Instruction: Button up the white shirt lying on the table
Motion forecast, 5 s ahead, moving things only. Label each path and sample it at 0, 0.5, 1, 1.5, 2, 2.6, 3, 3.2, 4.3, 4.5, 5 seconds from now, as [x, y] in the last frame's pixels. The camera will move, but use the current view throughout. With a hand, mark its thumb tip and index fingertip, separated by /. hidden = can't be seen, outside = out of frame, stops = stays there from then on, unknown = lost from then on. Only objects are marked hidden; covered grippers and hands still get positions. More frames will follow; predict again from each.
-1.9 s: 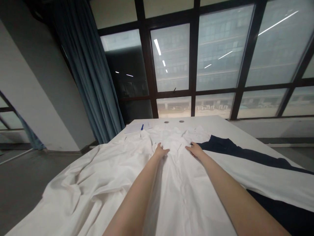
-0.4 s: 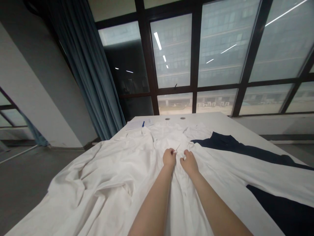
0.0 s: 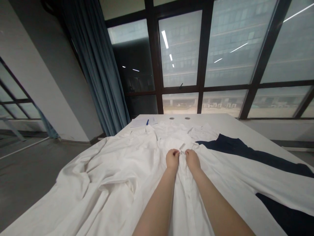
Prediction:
white button-up shirt: [187, 189] [188, 198] [192, 224] [191, 213] [191, 214] [191, 216] [192, 216] [193, 215] [194, 218] [195, 218] [193, 216]
left hand: [178, 153]/[179, 152] [181, 153]/[182, 152] [184, 161]/[184, 160] [185, 162]/[186, 162] [184, 161]/[184, 162] [185, 161]/[184, 163] [187, 162]/[185, 164] [188, 163]/[186, 165] [184, 163]/[184, 160] [187, 164]/[190, 161] [184, 160]/[185, 160]
right hand: [187, 152]/[185, 154] [185, 155]/[184, 153] [187, 164]/[186, 162] [189, 165]/[185, 162] [186, 164]/[187, 161] [188, 163]/[186, 163] [188, 163]/[187, 162] [189, 164]/[189, 162] [189, 161]/[192, 160] [190, 161]/[193, 162] [188, 163]/[195, 164]

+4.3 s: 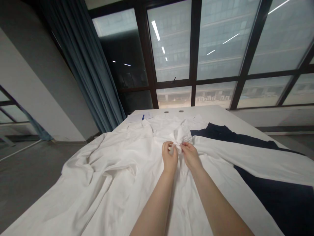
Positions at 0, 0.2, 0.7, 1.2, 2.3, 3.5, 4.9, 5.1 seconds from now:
white button-up shirt: [184, 186] [184, 186] [182, 185] [182, 182] [181, 176] stops
left hand: [175, 147]/[175, 145] [178, 147]/[180, 145] [175, 145]/[176, 145] [171, 141]/[172, 136] [171, 130]/[171, 117] [176, 156]/[176, 153] stops
right hand: [179, 145]/[182, 144] [180, 145]/[183, 146] [179, 147]/[184, 147] [178, 149]/[181, 145] [184, 132]/[183, 120] [182, 154]/[182, 153] [181, 153]/[179, 153] [181, 152]/[179, 151]

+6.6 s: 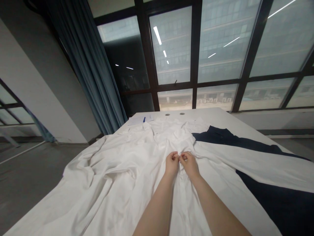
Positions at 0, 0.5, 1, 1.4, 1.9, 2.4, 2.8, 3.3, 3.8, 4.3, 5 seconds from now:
white button-up shirt: [183, 182] [182, 182] [183, 182] [183, 187] [186, 192] [187, 186] [185, 186] [185, 187] [185, 187] [183, 187] [185, 190]
left hand: [179, 156]/[179, 153] [179, 157]/[180, 157] [180, 158]/[179, 153] [177, 171]/[177, 164] [182, 192]/[180, 181] [181, 183]/[183, 182] [181, 181]/[183, 180] [181, 180]/[183, 179] [181, 180]/[183, 178] [181, 179]/[182, 179] [184, 183]/[180, 182]
right hand: [181, 157]/[180, 157] [182, 156]/[181, 156] [182, 155]/[182, 156] [184, 165]/[185, 166] [185, 181]/[186, 185] [187, 178]/[186, 181] [187, 178]/[185, 179] [185, 178]/[184, 178] [184, 181]/[184, 179] [184, 181]/[183, 180] [186, 184]/[184, 183]

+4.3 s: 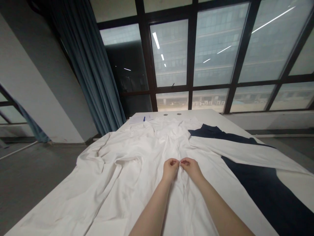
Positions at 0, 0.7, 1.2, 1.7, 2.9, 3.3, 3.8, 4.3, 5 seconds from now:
left hand: [179, 162]/[179, 163] [181, 165]/[178, 164] [181, 164]/[175, 163] [177, 165]/[176, 166] [185, 192]/[188, 192] [187, 190]/[189, 189] [186, 189]/[187, 189] [190, 189]/[190, 191] [189, 188]/[185, 188]
right hand: [181, 164]/[180, 163] [182, 165]/[181, 165] [183, 164]/[180, 166] [187, 163]/[186, 165] [193, 189]/[193, 191] [191, 189]/[188, 190] stops

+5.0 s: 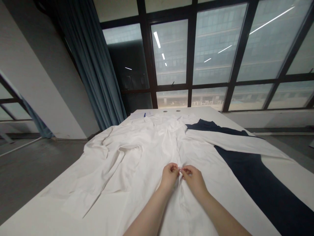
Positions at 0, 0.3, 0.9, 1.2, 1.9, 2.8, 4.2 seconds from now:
white button-up shirt: [178, 155] [178, 155] [180, 159] [180, 163] stops
left hand: [181, 168]/[179, 168] [182, 168]/[179, 168] [178, 213]/[182, 204] outside/[193, 224] [187, 215]/[191, 213] [186, 213]/[188, 213] [188, 211]/[188, 214]
right hand: [182, 170]/[181, 171] [182, 167]/[182, 170] [186, 214]/[191, 211] [200, 226]/[194, 221] [194, 213]/[192, 216] [194, 213]/[191, 212] [189, 216]/[191, 215]

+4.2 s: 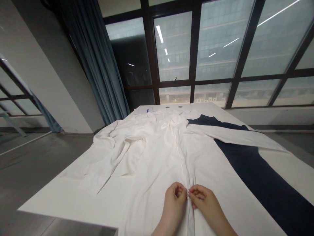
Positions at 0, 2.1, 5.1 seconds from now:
white button-up shirt: [182, 151] [177, 156] [174, 145]
left hand: [186, 190]/[187, 193] [138, 139]/[139, 138] [167, 119]/[163, 115]

